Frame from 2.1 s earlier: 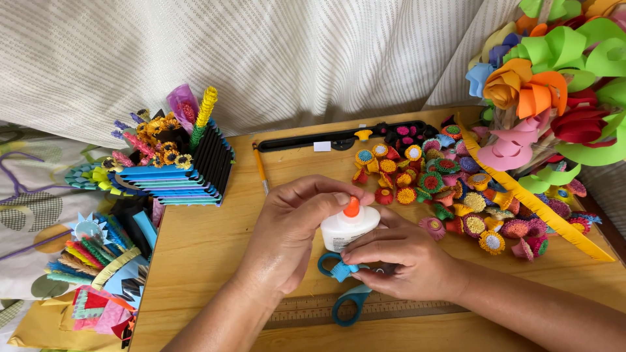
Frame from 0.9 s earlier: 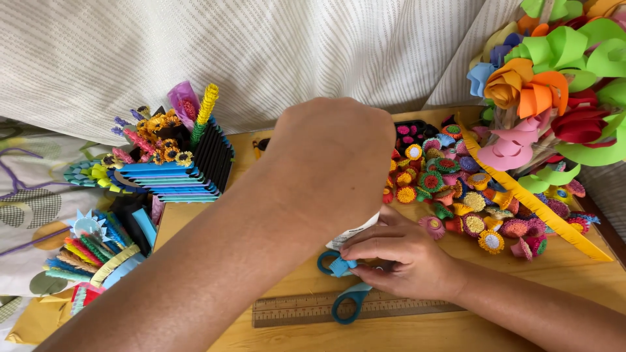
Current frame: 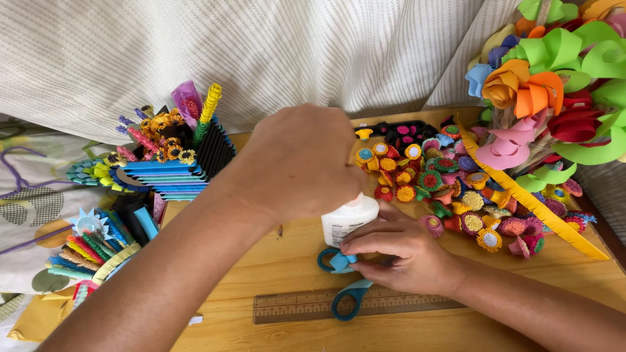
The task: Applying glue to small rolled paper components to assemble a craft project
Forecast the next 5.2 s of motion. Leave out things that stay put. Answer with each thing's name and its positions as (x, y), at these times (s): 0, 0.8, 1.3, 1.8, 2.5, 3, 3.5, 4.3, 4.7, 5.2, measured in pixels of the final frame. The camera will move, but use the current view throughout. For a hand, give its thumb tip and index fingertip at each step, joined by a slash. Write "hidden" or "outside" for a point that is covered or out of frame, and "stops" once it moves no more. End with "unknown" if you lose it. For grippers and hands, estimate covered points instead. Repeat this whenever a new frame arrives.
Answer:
white glue bottle with orange cap: (349, 220) (348, 212) (348, 216) (271, 145) (294, 184) (294, 183) (296, 182) (299, 185) (297, 183) (284, 180)
blue fringed paper roll: (341, 261) (344, 259) (352, 251) (369, 210) (370, 218) (368, 223) (368, 224) (368, 225) (367, 224) (370, 217)
left hand: (350, 174)/(321, 178) (312, 227)/(309, 228) (335, 206)/(366, 181) (319, 199)/(305, 159) (334, 212)/(335, 203) (333, 208)/(335, 199) (333, 206)/(336, 201) (336, 209)/(336, 204) (334, 208)/(335, 202) (324, 203)/(323, 198)
right hand: (347, 261)/(344, 252) (351, 259)/(345, 248) (357, 254)/(352, 237) (376, 220)/(373, 202) (368, 228)/(372, 210) (365, 231)/(368, 215) (364, 231)/(367, 215) (363, 232)/(366, 216) (364, 231)/(367, 215) (369, 224)/(375, 206)

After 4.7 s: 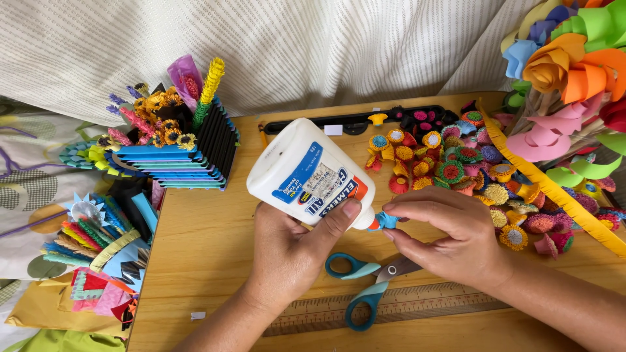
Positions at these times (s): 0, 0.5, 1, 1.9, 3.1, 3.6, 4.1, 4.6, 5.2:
white glue bottle with orange cap: (311, 175) (297, 171) (295, 174) (286, 171) (292, 177) (265, 159) (297, 175) (291, 174) (297, 180)
blue fringed paper roll: (386, 220) (389, 212) (388, 214) (397, 202) stops
left hand: (354, 204)/(354, 197) (342, 198)/(340, 191) (339, 198)/(338, 188) (319, 187)/(312, 171) (324, 191)/(317, 174) (309, 181)/(302, 163) (332, 202)/(326, 186) (324, 192)/(310, 173) (334, 201)/(325, 179)
right hand: (383, 228)/(388, 210) (388, 220)/(396, 201) (388, 222)/(394, 203) (399, 216)/(405, 190) (403, 217)/(410, 188) (399, 217)/(407, 189) (395, 218)/(401, 190) stops

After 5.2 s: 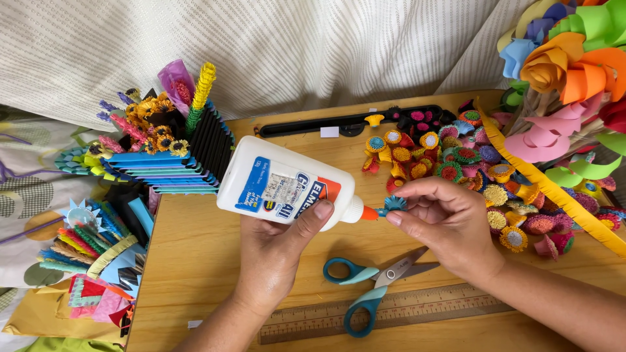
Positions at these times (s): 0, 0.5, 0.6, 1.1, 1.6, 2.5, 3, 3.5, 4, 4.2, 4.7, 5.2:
white glue bottle with orange cap: (290, 186) (294, 192) (296, 194) (292, 189) (297, 190) (312, 171) (318, 129) (314, 130) (309, 130) stops
blue fringed paper roll: (393, 205) (394, 204) (395, 205) (389, 211) (389, 212) (389, 211) (391, 212) (391, 210) (394, 219) (392, 226) (388, 234) (386, 240)
left hand: (328, 207)/(319, 184) (335, 215)/(327, 193) (338, 217)/(330, 196) (336, 211)/(332, 197) (340, 212)/(337, 200) (305, 157)/(314, 145) (319, 134)/(327, 125) (325, 136)/(344, 122) (362, 214)/(364, 213) (371, 228)/(369, 228) (368, 235)/(372, 246) (362, 242)/(372, 255)
right hand: (391, 221)/(397, 197) (392, 219)/(398, 196) (392, 221)/(398, 196) (390, 228)/(394, 202) (388, 229)/(393, 203) (390, 226)/(396, 201) (391, 225)/(395, 198) (392, 222)/(398, 185) (398, 233)/(403, 177) (397, 237)/(396, 174) (396, 245)/(387, 174) (395, 253)/(384, 174)

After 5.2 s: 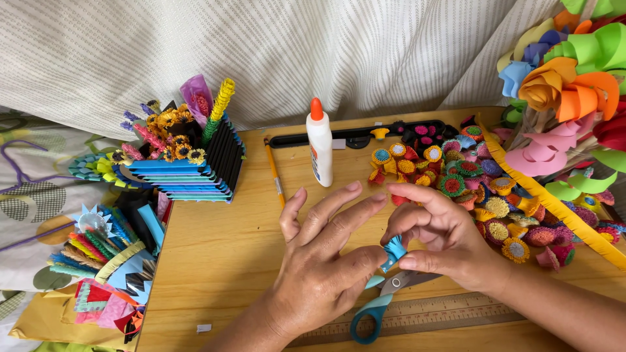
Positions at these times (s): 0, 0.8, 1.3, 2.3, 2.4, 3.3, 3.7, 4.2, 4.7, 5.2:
blue fringed paper roll: (393, 250) (393, 263) (400, 284) (377, 251) (379, 251) (385, 250) (386, 246) (383, 244) (389, 250) (391, 271)
left hand: (370, 251)/(380, 264) (379, 266)/(380, 272) (393, 273)/(411, 273) (373, 251)/(377, 240) (376, 252)/(380, 239) (382, 253)/(384, 237) (383, 261)/(382, 240) (377, 248)/(379, 237) (383, 247)/(379, 247) (383, 270)/(370, 197)
right hand: (402, 263)/(390, 187) (399, 277)/(383, 191) (403, 294)/(379, 194) (385, 268)/(385, 235) (385, 267)/(387, 239) (392, 263)/(391, 243) (393, 253)/(388, 237) (377, 266)/(389, 238) (390, 253)/(389, 240) (393, 275)/(389, 264)

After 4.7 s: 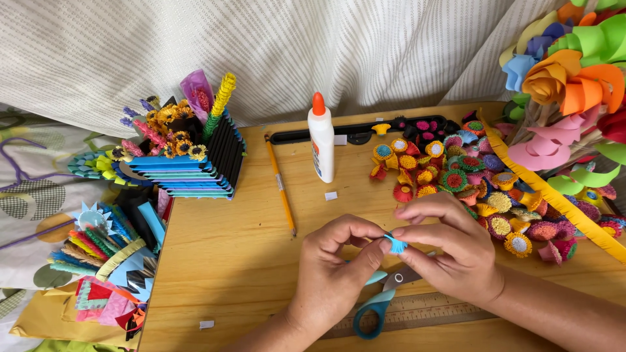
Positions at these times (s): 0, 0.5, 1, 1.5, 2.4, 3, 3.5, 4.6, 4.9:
blue fringed paper roll: (396, 244) (399, 266) (385, 242) (383, 238) (379, 234) (379, 229) (377, 228) (397, 219) (399, 221)
left hand: (390, 242)/(386, 241) (391, 264)/(376, 191) (386, 250)/(356, 183) (383, 241)/(357, 189) (375, 246)/(361, 200) (381, 242)/(365, 198) (372, 235)/(368, 206) (346, 229)/(348, 206) (341, 203)/(327, 206)
right hand: (397, 247)/(396, 234) (400, 270)/(397, 258) (391, 272)/(394, 237) (395, 241)/(391, 209) (388, 238)/(386, 220) (385, 232)/(384, 215) (388, 230)/(382, 221) (405, 216)/(394, 197) (407, 217)/(389, 187)

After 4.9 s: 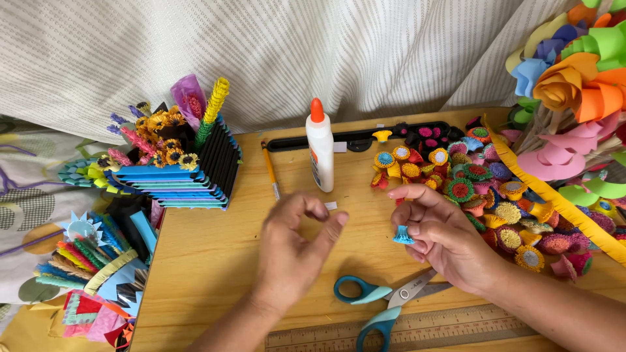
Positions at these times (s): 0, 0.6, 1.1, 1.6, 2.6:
blue fringed paper roll: (403, 236) (403, 255) (402, 285) (396, 253) (378, 234)
small white paper scrap: (331, 205) (348, 214) (366, 222) (326, 199) (318, 216)
left hand: (340, 217)/(325, 220) (340, 217)/(335, 220) (362, 223)/(350, 228) (327, 201)/(321, 209) (381, 243)/(377, 233)
right hand: (411, 231)/(392, 199) (412, 251)/(371, 208) (400, 276)/(363, 223) (403, 250)/(378, 218) (391, 240)/(389, 226)

